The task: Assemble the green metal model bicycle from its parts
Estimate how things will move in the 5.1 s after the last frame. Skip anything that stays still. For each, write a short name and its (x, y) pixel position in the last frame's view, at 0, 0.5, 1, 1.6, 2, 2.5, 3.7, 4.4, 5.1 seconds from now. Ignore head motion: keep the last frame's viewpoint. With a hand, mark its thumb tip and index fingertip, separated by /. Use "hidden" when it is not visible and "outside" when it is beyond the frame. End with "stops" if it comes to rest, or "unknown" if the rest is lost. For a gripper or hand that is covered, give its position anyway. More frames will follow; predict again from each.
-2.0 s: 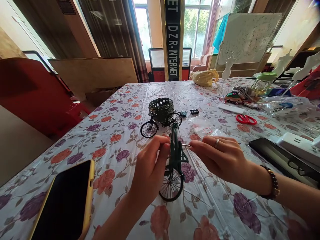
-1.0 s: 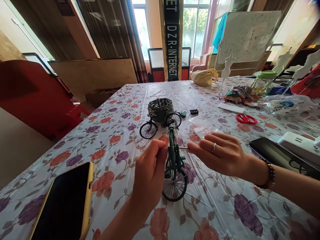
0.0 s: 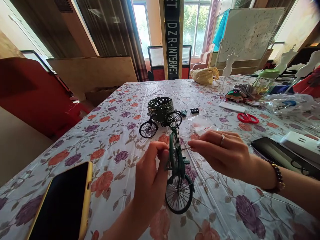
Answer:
green metal model bicycle: (177, 165) (178, 167) (179, 170) (181, 170) (181, 172) (185, 172) (190, 172) (205, 178) (190, 166)
small black-handled screwdriver: (187, 148) (192, 152) (195, 158) (195, 160) (195, 163) (195, 157) hidden hidden hidden
left hand: (166, 159)/(169, 155) (167, 160)/(170, 163) (169, 157)/(171, 166) (169, 164)/(175, 166) (173, 170)/(176, 168) (172, 163)/(181, 164) (175, 166)/(182, 165) (189, 161)/(182, 147) (160, 143)/(169, 132)
right hand: (199, 150)/(192, 147) (203, 151)/(197, 151) (205, 160)/(202, 157) (205, 169)/(203, 162) (206, 168)/(204, 167) (202, 162)/(215, 176) (202, 143)/(200, 141) (215, 139)/(201, 143) (212, 146)/(201, 133)

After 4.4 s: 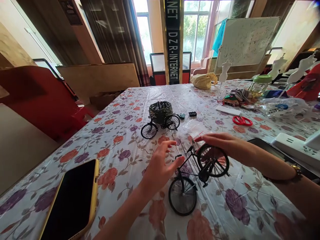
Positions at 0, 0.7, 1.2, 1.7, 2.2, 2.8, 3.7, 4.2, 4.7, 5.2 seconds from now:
green metal model bicycle: (196, 171) (183, 160) (178, 157) (178, 157) (178, 158) (177, 158) (176, 159) (177, 160) stops
left hand: (183, 157)/(178, 145) (158, 140)/(167, 133) (175, 153)/(173, 145) (174, 155)/(172, 145) (175, 155)/(173, 145) (176, 158)/(174, 147) (176, 155)/(173, 149) (177, 159)/(174, 150) (177, 162)/(175, 154) (177, 164)/(177, 154)
right hand: (204, 137)/(194, 142) (202, 143)/(194, 133) (197, 144)/(193, 128) (198, 144)/(192, 132) (200, 141)/(192, 133) (199, 142)/(190, 136) (199, 151)/(188, 142) (201, 148)/(191, 143) (202, 145)/(194, 145) (201, 145)/(194, 148)

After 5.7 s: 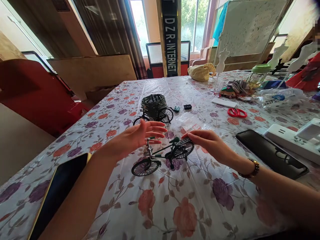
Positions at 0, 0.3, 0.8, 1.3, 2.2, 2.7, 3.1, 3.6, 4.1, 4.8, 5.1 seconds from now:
green metal model bicycle: (164, 154) (163, 153) (162, 154) (163, 157) stops
left hand: (147, 120)/(167, 126) (183, 136)/(181, 139) (185, 137)/(188, 141) (186, 140)/(187, 143) (187, 142)/(186, 144) (187, 150)/(187, 147) (186, 146)/(185, 145) (185, 147)/(184, 146) (186, 146)/(193, 142) stops
right hand: (189, 136)/(182, 139) (189, 136)/(183, 139) (189, 137)/(185, 134) (189, 162)/(184, 162) (181, 166)/(180, 165) (184, 166)/(182, 168) (184, 162)/(179, 161) (191, 153)/(190, 151) (192, 151)/(192, 152) (190, 151)/(191, 151) (190, 150)/(189, 150)

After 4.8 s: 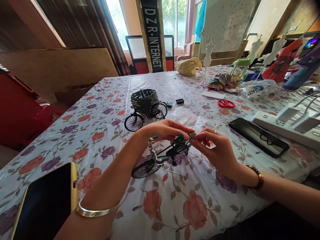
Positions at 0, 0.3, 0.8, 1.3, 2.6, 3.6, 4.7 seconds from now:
green metal model bicycle: (164, 155) (164, 154) (164, 154) (163, 154) (159, 168) (147, 175) (154, 167)
left hand: (188, 137)/(194, 133) (188, 137)/(194, 133) (188, 136)/(195, 133) (188, 136)/(194, 133) (180, 192)/(148, 171) (154, 200)/(146, 167) (156, 202)/(153, 189)
right hand: (193, 143)/(193, 143) (192, 142)/(191, 142) (191, 146)/(190, 145) (194, 139)/(191, 131) (189, 192)/(197, 188) (171, 176)/(167, 174) (164, 181)/(161, 183)

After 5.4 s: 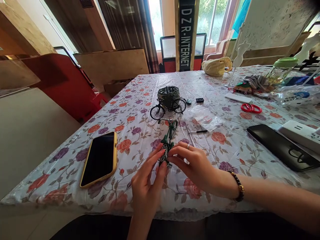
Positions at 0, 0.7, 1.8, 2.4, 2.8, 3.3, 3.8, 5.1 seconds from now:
green metal model bicycle: (167, 142) (170, 142) (170, 142) (170, 142) (170, 141) (170, 141) (170, 142) (171, 137)
left hand: (165, 164)/(164, 152) (166, 166)/(166, 153) (164, 167)/(164, 150) (165, 168)/(165, 151) (165, 167)/(164, 151) (163, 166)/(162, 151) (161, 163)/(160, 150) (154, 141)/(156, 133)
right hand: (172, 159)/(168, 159) (173, 160)/(168, 160) (172, 159)/(169, 164) (171, 159)/(169, 162) (171, 158)/(169, 162) (173, 158)/(167, 162) (172, 160)/(169, 162) (190, 131)/(189, 133)

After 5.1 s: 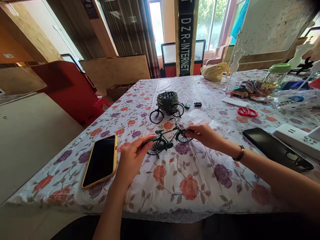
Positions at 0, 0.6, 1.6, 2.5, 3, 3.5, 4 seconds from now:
left hand: (152, 144)/(154, 136) (156, 146)/(150, 135) (161, 153)/(154, 138) (160, 156)/(159, 145) (159, 156)/(154, 141) (167, 144)/(159, 118) (190, 129)/(189, 119)

